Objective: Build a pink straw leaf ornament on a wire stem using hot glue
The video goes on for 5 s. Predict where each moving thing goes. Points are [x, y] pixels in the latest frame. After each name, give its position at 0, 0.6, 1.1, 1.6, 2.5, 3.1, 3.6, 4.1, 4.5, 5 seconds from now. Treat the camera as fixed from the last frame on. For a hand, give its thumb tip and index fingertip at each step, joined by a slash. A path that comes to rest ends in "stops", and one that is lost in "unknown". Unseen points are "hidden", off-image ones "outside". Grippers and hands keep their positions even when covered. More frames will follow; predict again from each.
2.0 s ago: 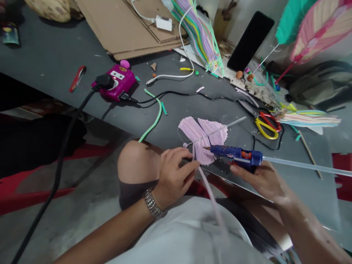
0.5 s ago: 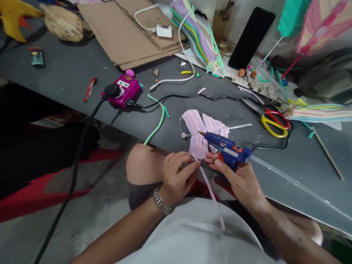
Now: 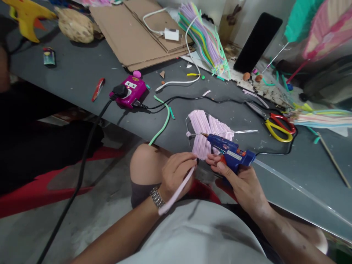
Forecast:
blue hot glue gun: [231, 152] [224, 149] [223, 149] [223, 148] [222, 148] [228, 154] [221, 160] [217, 159] stops
long pink straw strip: [178, 192] [180, 184] [187, 198] [195, 199] [165, 191] [162, 186] [164, 188] stops
left hand: [193, 167]/[198, 164] [192, 166]/[197, 164] [196, 168]/[199, 168] [195, 170]/[203, 164] [191, 164]/[196, 162] [187, 157]/[191, 159] [189, 158]/[191, 160] stops
right hand: [216, 160]/[213, 157] [211, 159]/[210, 156] [211, 159]/[209, 156] [210, 157]/[210, 154] [211, 158]/[208, 153] [220, 167]/[215, 157] [218, 172]/[214, 159] [216, 170]/[211, 165] [215, 169]/[210, 164] unknown

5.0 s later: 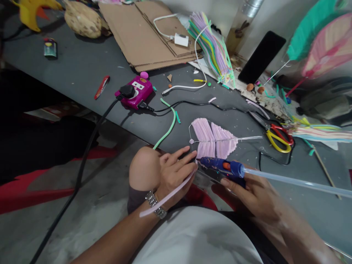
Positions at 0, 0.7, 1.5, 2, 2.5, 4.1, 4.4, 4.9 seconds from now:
blue hot glue gun: [222, 167] [222, 168] [223, 167] [309, 170] [305, 186] [304, 191] [300, 190] [312, 193]
long pink straw strip: [169, 197] [170, 197] [170, 196] [171, 197] [169, 200] [189, 186] [188, 190] [186, 197]

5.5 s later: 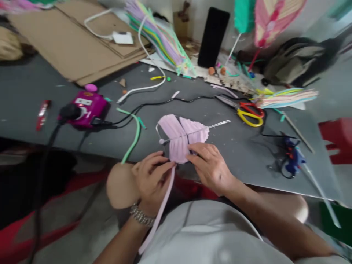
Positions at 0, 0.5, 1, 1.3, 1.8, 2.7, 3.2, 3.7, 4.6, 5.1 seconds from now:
pink leaf ornament on wire stem: [181, 136] [180, 135] [179, 135] [180, 135] [182, 134] [180, 135] [181, 155] [242, 199] [239, 211] [264, 248]
long pink straw strip: [161, 211] [154, 212] [158, 202] [179, 149] [184, 125] [179, 123] [182, 149] hidden hidden hidden
left hand: [169, 166]/[173, 165] [167, 165]/[171, 165] [167, 165]/[171, 164] [169, 156]/[173, 157] [170, 150]/[174, 151] [171, 146]/[173, 146] [139, 177]/[151, 179] unknown
right hand: [196, 161]/[185, 159] [183, 164]/[171, 159] [181, 165]/[172, 160] [181, 165]/[175, 163] [181, 165]/[173, 159] [184, 164]/[174, 161] [193, 183]/[188, 184] unknown

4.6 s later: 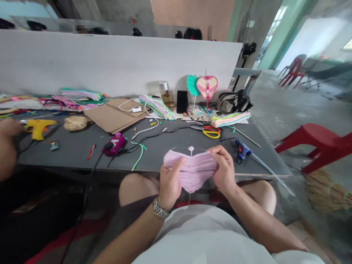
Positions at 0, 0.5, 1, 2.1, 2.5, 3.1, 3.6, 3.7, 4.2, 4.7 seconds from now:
pink leaf ornament on wire stem: [190, 169] [194, 172] [201, 186] [198, 192] [198, 192] [206, 176] [206, 175] [207, 173] [210, 169] [211, 167]
left hand: [187, 158]/[186, 156] [186, 157]/[188, 155] [200, 164]/[201, 169] [201, 171]/[204, 176] [206, 173]/[207, 178] [189, 165]/[189, 163] [192, 164]/[192, 164] [192, 161]/[192, 163] [194, 154]/[197, 155] [194, 151]/[201, 158]
right hand: [211, 154]/[212, 156] [210, 159]/[209, 161] [208, 167]/[209, 167] [208, 171]/[209, 175] [211, 172]/[212, 175] [224, 160]/[225, 161] [219, 158]/[220, 158] [220, 156]/[220, 157] [224, 149]/[224, 153] [228, 149]/[227, 159]

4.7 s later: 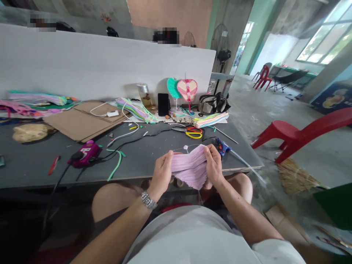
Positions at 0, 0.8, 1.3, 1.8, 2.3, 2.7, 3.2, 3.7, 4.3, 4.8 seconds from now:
pink leaf ornament on wire stem: [190, 166] [197, 167] [186, 155] [187, 155] [183, 158] [180, 163] [179, 163] [177, 164] [177, 162] [154, 206]
left hand: [173, 151]/[181, 158] [183, 152]/[183, 166] [166, 143]/[171, 153] [164, 143]/[176, 148] [174, 158]/[175, 162] [181, 160]/[179, 156] [181, 163]/[180, 161] [178, 162]/[179, 159] [174, 163]/[176, 161] [145, 190]/[136, 184]
right hand: [205, 147]/[205, 156] [211, 146]/[210, 155] [201, 162]/[199, 171] [200, 163]/[197, 170] [194, 163]/[191, 163] [189, 156]/[189, 154] [186, 163]/[187, 155] [182, 163]/[184, 158] [186, 163]/[186, 159] [185, 210]/[176, 217]

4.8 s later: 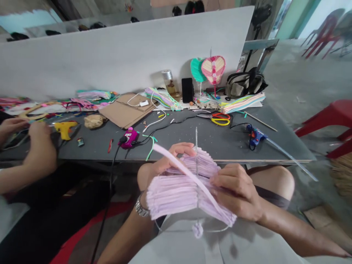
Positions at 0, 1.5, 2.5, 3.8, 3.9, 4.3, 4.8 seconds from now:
pink leaf ornament on wire stem: [190, 189] [179, 145] [183, 143] stops
long pink straw strip: [190, 175] [177, 141] [173, 138] [182, 143] stops
red and yellow scissors: [218, 118] [218, 118] [215, 123] [208, 156] stops
left hand: [181, 173]/[172, 166] [172, 155]/[175, 152] [177, 145]/[178, 146] [184, 146]/[185, 150] [185, 147]/[186, 150] [183, 147]/[181, 153] [183, 148]/[182, 153]
right hand: [220, 197]/[211, 202] [201, 151]/[193, 147] [219, 126]/[223, 125] [214, 162]/[221, 154] [214, 163]/[221, 155] [214, 163]/[223, 157] [213, 161]/[223, 158]

